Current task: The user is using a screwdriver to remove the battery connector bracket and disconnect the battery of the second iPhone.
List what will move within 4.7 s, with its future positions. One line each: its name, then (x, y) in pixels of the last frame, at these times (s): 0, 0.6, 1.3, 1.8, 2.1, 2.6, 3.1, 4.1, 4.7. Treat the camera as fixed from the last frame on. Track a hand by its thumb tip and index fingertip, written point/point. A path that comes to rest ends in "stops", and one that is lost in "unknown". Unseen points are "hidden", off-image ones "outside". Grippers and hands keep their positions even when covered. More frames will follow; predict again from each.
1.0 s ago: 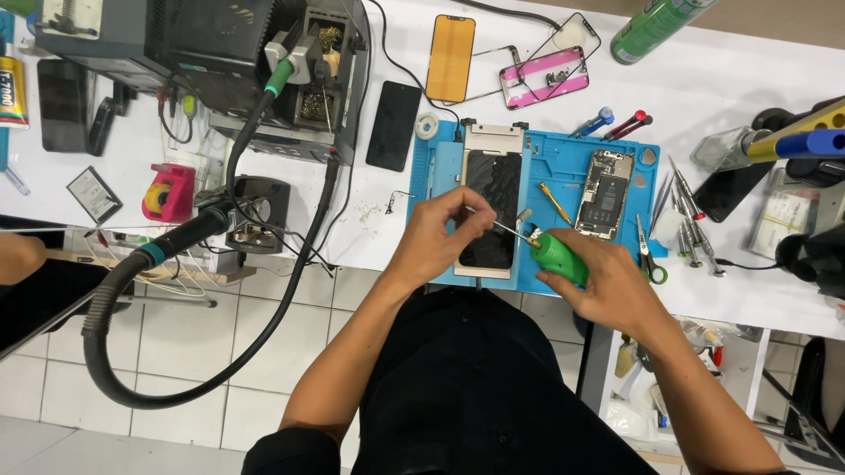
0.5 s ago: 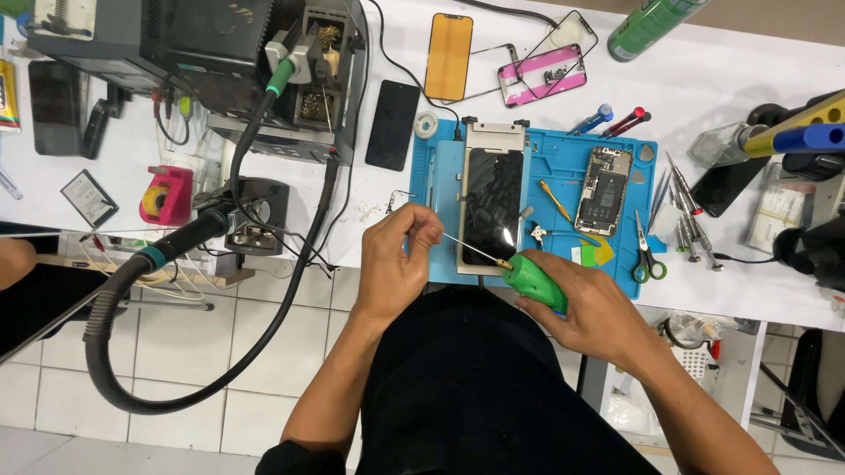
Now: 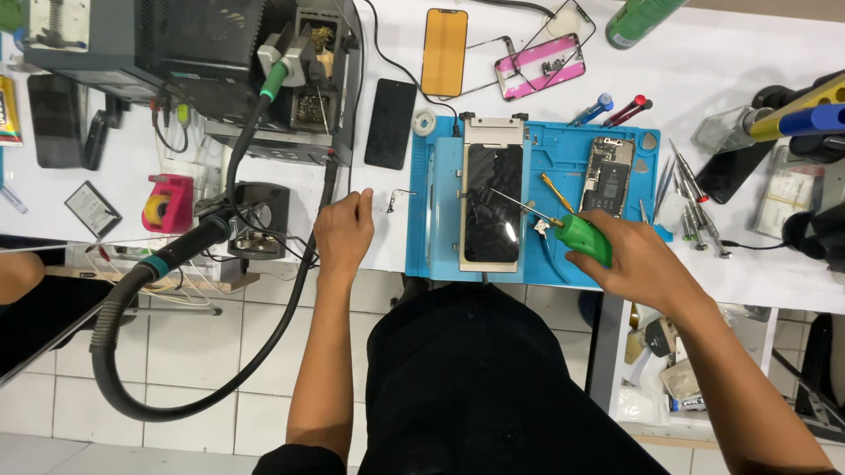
green-handled rotary tool with thin metal rod: (576, 232) (558, 221) (560, 216) (565, 210) (564, 209) (566, 219) (561, 238) (568, 220) (564, 215)
left hand: (366, 193)/(355, 224) (469, 212)/(459, 173) (495, 225)/(490, 167) (493, 227)/(489, 167) (493, 226)/(488, 168) (495, 228)/(488, 164) (501, 214)/(498, 205) (356, 209)/(354, 213) (499, 224)/(485, 156)
right hand: (568, 259)/(574, 229) (560, 241)/(556, 210) (561, 236)/(556, 206) (566, 230)/(562, 199) (567, 230)/(562, 198) (567, 240)/(562, 215) (560, 263)/(551, 234) (564, 240)/(564, 210) (565, 234)/(562, 201)

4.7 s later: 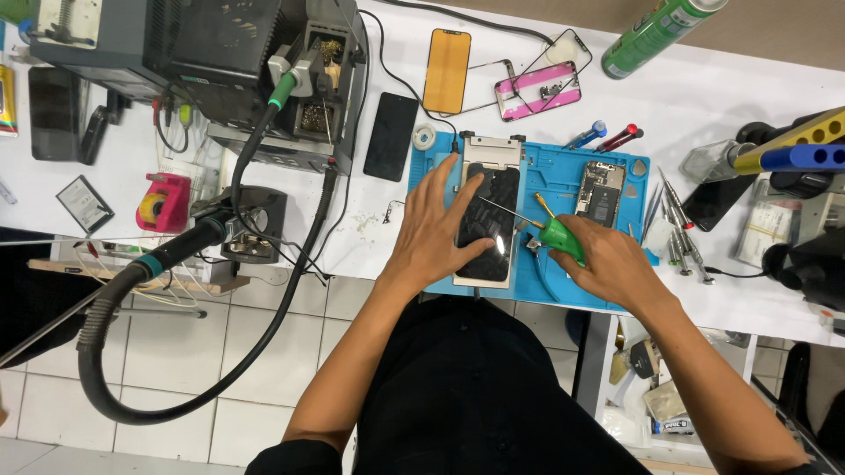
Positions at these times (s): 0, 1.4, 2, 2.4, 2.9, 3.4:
green-handled rotary tool with thin metal rod: (556, 235) (544, 259) (550, 272) (545, 248) (541, 242) (542, 238)
left hand: (493, 240)/(483, 174) (498, 212)/(493, 213) (377, 180)/(382, 199) (373, 221)/(360, 210) (478, 233)/(478, 174) (477, 236)/(479, 179)
right hand: (556, 254)/(554, 221) (536, 288)/(530, 255) (541, 297)/(543, 269) (543, 265)/(542, 233) (543, 262)/(539, 229) (542, 257)/(539, 225)

